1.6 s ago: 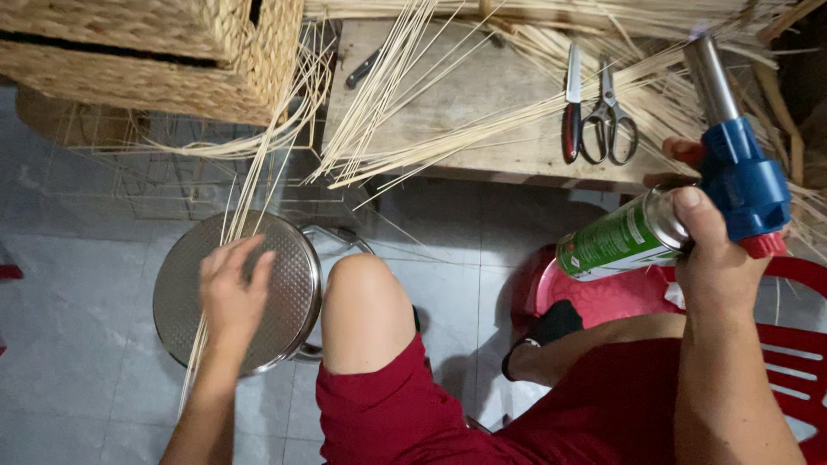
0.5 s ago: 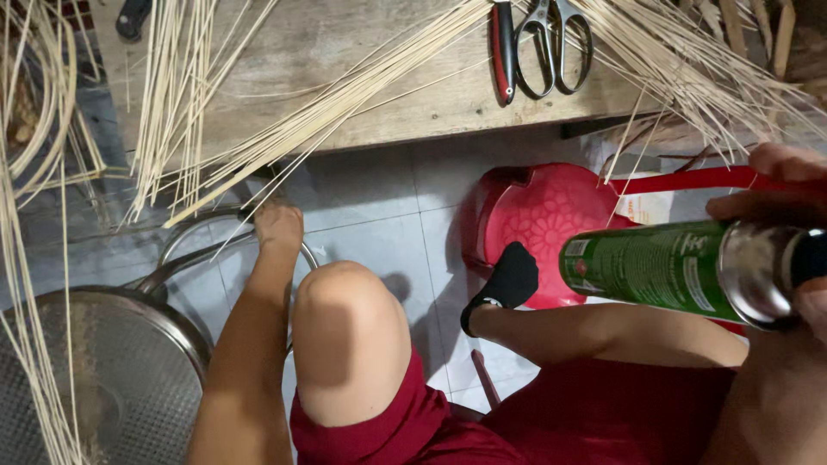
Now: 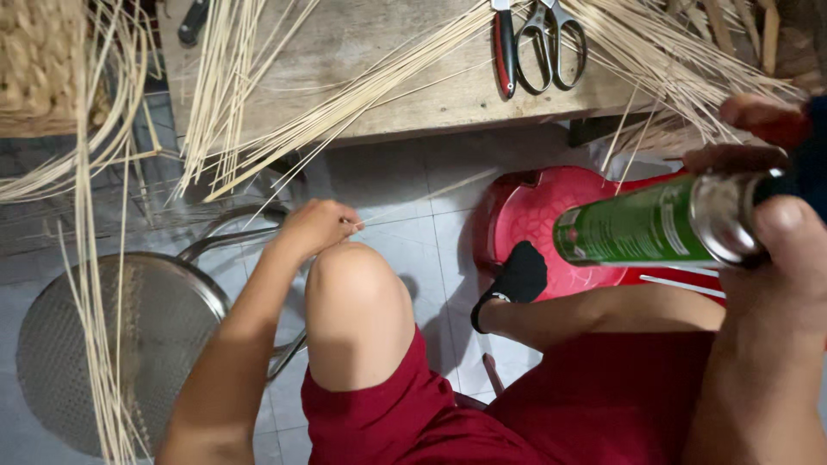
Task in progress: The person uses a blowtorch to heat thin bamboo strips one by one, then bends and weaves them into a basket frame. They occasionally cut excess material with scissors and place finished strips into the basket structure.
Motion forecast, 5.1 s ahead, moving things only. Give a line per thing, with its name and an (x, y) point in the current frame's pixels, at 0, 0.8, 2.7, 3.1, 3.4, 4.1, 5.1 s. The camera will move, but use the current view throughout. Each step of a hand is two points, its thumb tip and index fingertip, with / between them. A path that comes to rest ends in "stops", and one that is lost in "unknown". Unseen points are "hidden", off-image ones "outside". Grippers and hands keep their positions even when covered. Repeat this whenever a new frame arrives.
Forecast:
blue blowtorch on green gas can: (730, 217) (753, 235) (687, 231) (724, 163) (657, 156) (523, 191) (576, 152)
single thin bamboo strip: (433, 194) (281, 60) hidden hidden hidden hidden hidden
single thin bamboo strip: hidden hidden (470, 184) (529, 145) (374, 134) (465, 152) hidden
left hand: (354, 226)/(358, 224) (271, 78)/(272, 69) (436, 207)/(436, 209) (460, 186)/(465, 184) (372, 98)/(378, 93) (447, 158)/(454, 153) outside
right hand: (767, 220)/(778, 128) (759, 225)/(753, 145) (750, 170)/(741, 134) (746, 141)/(745, 86) (652, 132)/(665, 74) (509, 183)/(497, 127) (567, 136)/(576, 73)

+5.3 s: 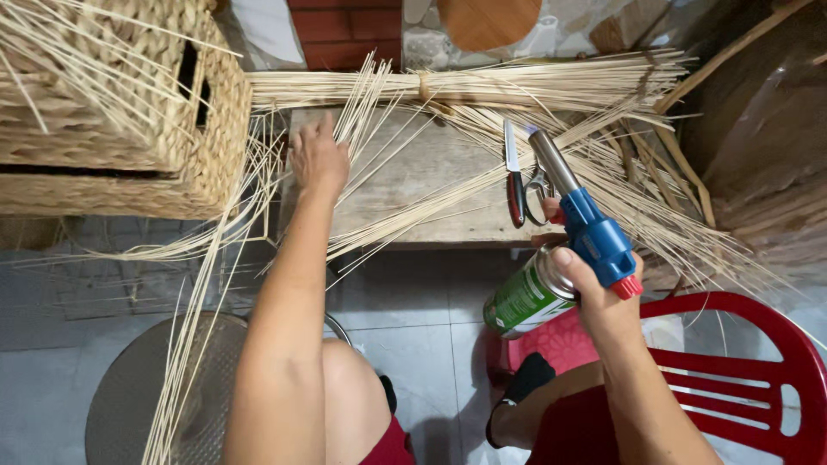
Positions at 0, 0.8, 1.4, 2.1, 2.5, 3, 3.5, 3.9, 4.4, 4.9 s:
blue blowtorch on green gas can: (566, 262) (548, 274) (520, 292) (524, 226) (521, 183) (516, 179) stops
bundle of long bamboo strips: (200, 291) (200, 291) (200, 291) (220, 296) (262, 278) (216, 239) (346, 185) (337, 65) (345, 40) (316, 26)
left hand: (345, 145)/(332, 116) (338, 223)/(342, 203) (185, 369)/(146, 352) (177, 421)/(173, 415) (206, 445)/(227, 421) (230, 335)/(248, 305) (356, 227)/(372, 203) (356, 85)/(369, 44) (373, 90)/(377, 69) (361, 76)/(379, 70)
right hand: (559, 254)/(560, 215) (539, 248)/(540, 210) (532, 234)/(532, 206) (518, 188)/(525, 163) (501, 160)/(520, 140) (492, 163)/(512, 142) (494, 184)/(522, 130) (554, 174)/(584, 129) (569, 175)/(574, 156) (581, 174)/(579, 158)

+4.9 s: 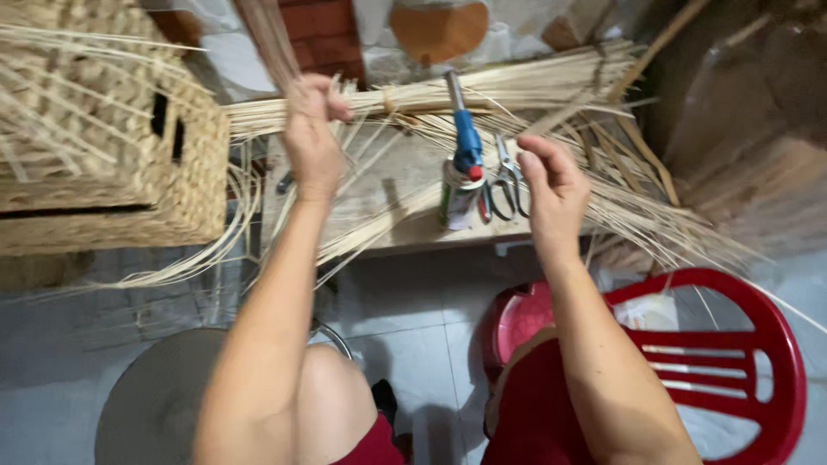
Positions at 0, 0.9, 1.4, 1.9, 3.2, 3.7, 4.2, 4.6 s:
black-handled scissors: (507, 178) (507, 178) (507, 178) (507, 178) (507, 178) (507, 178) (497, 158) (527, 230)
bundle of long bamboo strips: (278, 52) (669, 217) (472, 165) (411, 162) (573, 151) (538, 139) (526, 138) (519, 138)
left hand: (316, 89)/(332, 83) (476, 281)/(487, 278) (419, 246)/(430, 244) (375, 245)/(388, 230) (510, 247)/(509, 247) (490, 232)/(489, 233) (484, 226)/(483, 226) (482, 223)/(482, 224)
right hand: (526, 156)/(523, 142) (724, 171)/(673, 152) outside/(779, 171) (774, 212)/(756, 202) (531, 256)/(524, 263) (528, 223)/(520, 222) (505, 200)/(518, 186) (554, 264)/(549, 238)

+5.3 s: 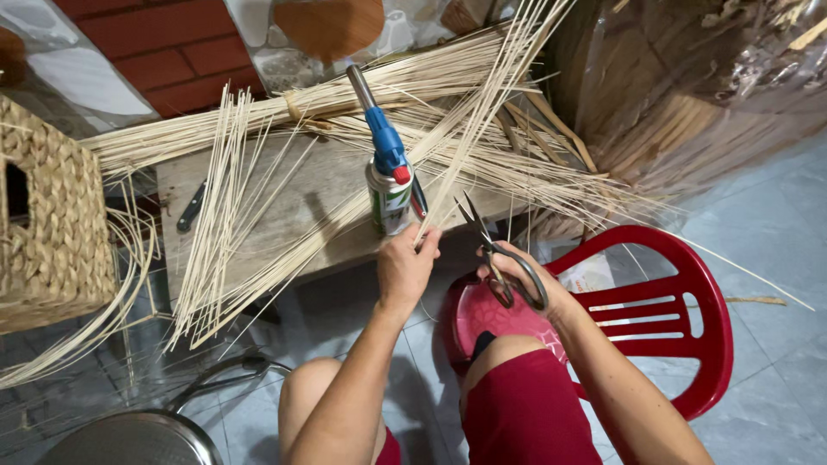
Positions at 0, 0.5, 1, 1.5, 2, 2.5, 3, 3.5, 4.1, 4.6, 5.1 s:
black-handled scissors: (494, 254) (494, 220) (472, 195) (486, 206) stops
bundle of long bamboo strips: (473, 129) (479, 130) (480, 138) (529, 133) (531, 158) (470, 167) (475, 176) (495, 190) (524, 205) (418, 197) (356, 214)
left hand: (438, 230)/(435, 234) (441, 233)/(438, 235) (442, 241)/(441, 243) (464, 261)/(463, 261) (441, 290)/(447, 297) (431, 290)/(424, 252) (423, 307)/(429, 271) (424, 312)/(421, 275) (412, 307)/(428, 277) (428, 300)/(431, 274) (388, 297)/(393, 285)
right hand: (497, 256)/(480, 254) (480, 214)/(489, 205) (477, 217)/(483, 196) (498, 230)/(482, 230) (498, 232)/(471, 207) (449, 275)/(426, 264) (452, 294)/(442, 284) (444, 287)/(436, 290) (445, 284)/(429, 287) (429, 304)/(424, 293) (424, 316)/(424, 305)

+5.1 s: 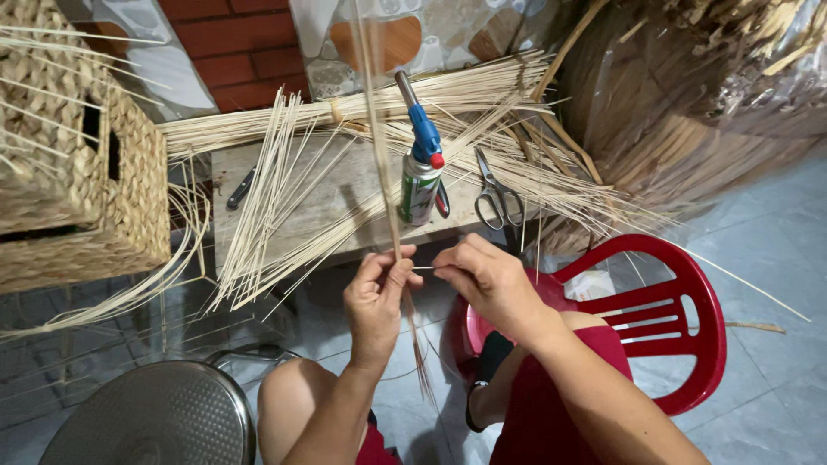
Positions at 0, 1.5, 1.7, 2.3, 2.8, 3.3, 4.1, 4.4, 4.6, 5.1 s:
bundle of long bamboo strips: (386, 187) (394, 195) (402, 191) (348, 202) (612, 206) (603, 392) (601, 318) hidden hidden hidden
left hand: (408, 262)/(412, 254) (422, 261)/(424, 243) (422, 260)/(426, 244) (394, 244)/(393, 229) (383, 244)/(383, 225) (395, 247)/(399, 230) (372, 241)/(375, 226) (386, 236)/(389, 222) (380, 234)/(383, 220) (329, 234)/(331, 220)
right hand: (440, 277)/(441, 266) (446, 264)/(447, 261) (442, 261)/(441, 266) (426, 274)/(421, 266) (615, 299)/(605, 290) (537, 388)/(531, 378) (512, 332)/(513, 333) (496, 299)/(495, 307) (505, 293)/(507, 300) (512, 215)/(506, 216)

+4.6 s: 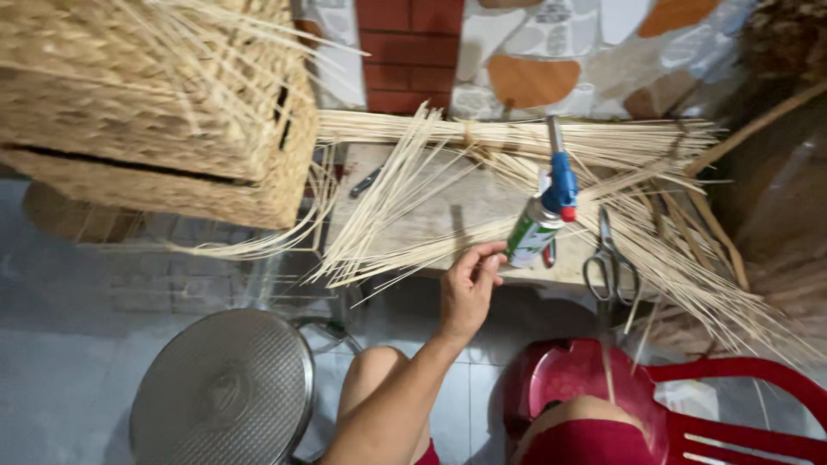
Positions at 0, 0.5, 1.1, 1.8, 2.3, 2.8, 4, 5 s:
bunch of thin splayed bamboo strips: (213, 52) (213, 52) (213, 52) (213, 52) (213, 52) outside (192, 16) (348, 85)
left hand: (495, 257)/(501, 244) (447, 241)/(453, 228) (416, 261)/(422, 250) (263, 214)/(266, 203) (154, 13)/(102, 18) (237, 5)/outside outside/(153, 7) (359, 148)/(326, 146)
right hand: (588, 355)/(588, 363) (639, 281)/(628, 280) (617, 218)/(616, 210) (659, 210)/(667, 201) (615, 228)/(621, 212) (606, 230)/(613, 212) (591, 214)/(596, 202) (585, 224)/(595, 202)

